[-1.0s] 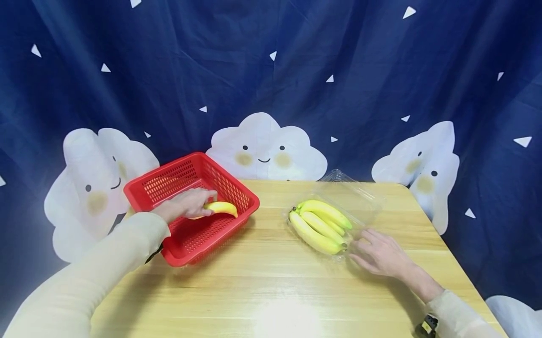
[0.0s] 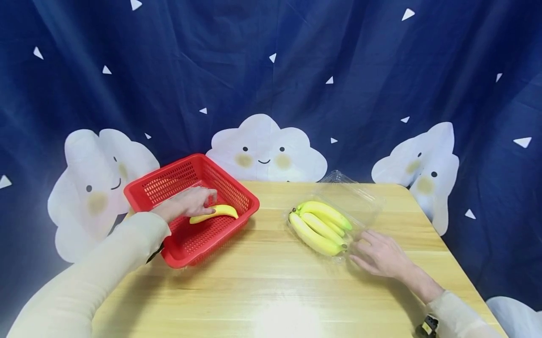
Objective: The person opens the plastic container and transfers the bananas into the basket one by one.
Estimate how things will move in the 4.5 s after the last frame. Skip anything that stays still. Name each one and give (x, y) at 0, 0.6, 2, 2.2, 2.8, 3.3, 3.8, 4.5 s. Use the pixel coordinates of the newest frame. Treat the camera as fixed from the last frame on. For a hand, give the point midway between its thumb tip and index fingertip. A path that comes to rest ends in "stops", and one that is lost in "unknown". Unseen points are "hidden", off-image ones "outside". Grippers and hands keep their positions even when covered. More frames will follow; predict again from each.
left hand: (213, 209) (223, 195) (285, 187) (295, 189) (311, 195) (321, 206) (326, 208) (327, 211)

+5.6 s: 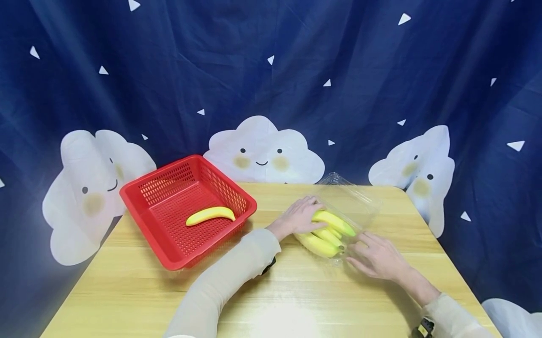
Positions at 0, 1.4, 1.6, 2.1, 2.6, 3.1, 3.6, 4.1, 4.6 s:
yellow banana: (331, 219) (330, 217) (328, 214) (319, 210) (309, 201) (295, 193) (275, 188) (258, 184) (243, 178)
left hand: (327, 217) (326, 215) (323, 213) (313, 208) (304, 200) (290, 194) (270, 189) (253, 186) (239, 179)

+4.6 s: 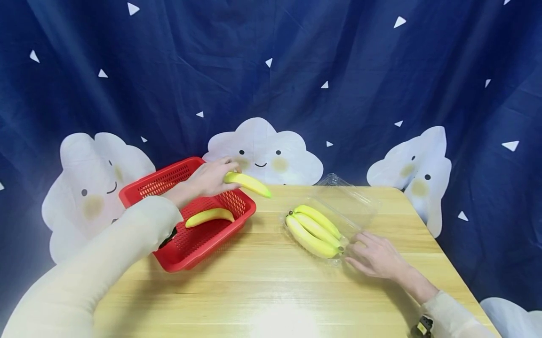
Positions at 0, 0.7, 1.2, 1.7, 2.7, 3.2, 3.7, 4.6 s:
yellow banana: (242, 179) (221, 175) (211, 184) (210, 195) (211, 204) (213, 209) (213, 214) (214, 218)
left hand: (238, 180) (211, 178) (203, 186) (203, 196) (204, 206) (203, 212) (205, 216) (209, 219)

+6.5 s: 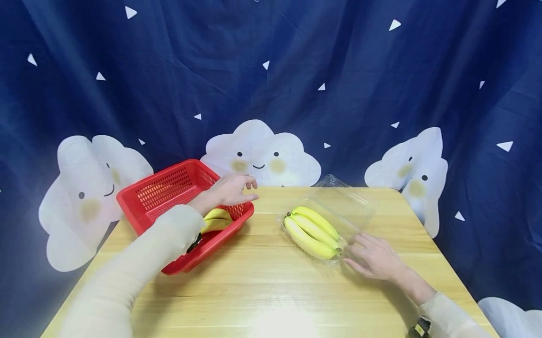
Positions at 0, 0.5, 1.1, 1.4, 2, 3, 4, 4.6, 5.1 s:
left hand: (255, 194) (275, 204) (287, 213) (294, 222) (306, 233) (311, 243) (315, 250) stops

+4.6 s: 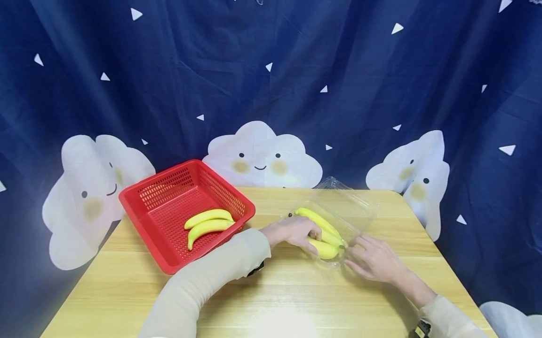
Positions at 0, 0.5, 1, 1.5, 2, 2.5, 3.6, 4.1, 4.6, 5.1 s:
yellow banana: (313, 246) (314, 245) (316, 244) (318, 240) (321, 234) (318, 228) (313, 217) (312, 211) (304, 203) (294, 194)
left hand: (317, 251) (317, 250) (319, 247) (322, 241) (323, 232) (321, 224) (315, 206) (315, 201) (308, 193) (297, 187)

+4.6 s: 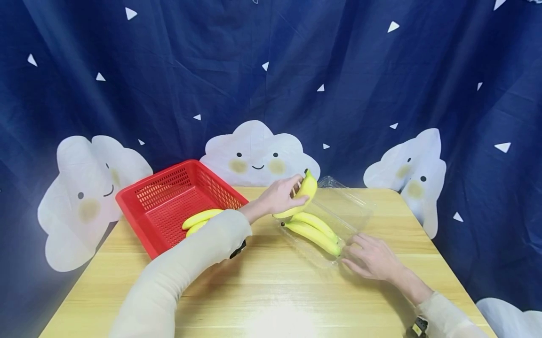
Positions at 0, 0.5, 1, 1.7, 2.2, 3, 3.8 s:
yellow banana: (302, 202) (291, 193) (281, 187) (262, 186) (245, 187) (221, 197) (202, 208)
left hand: (305, 192) (294, 186) (286, 180) (267, 177) (250, 178) (225, 187) (207, 197)

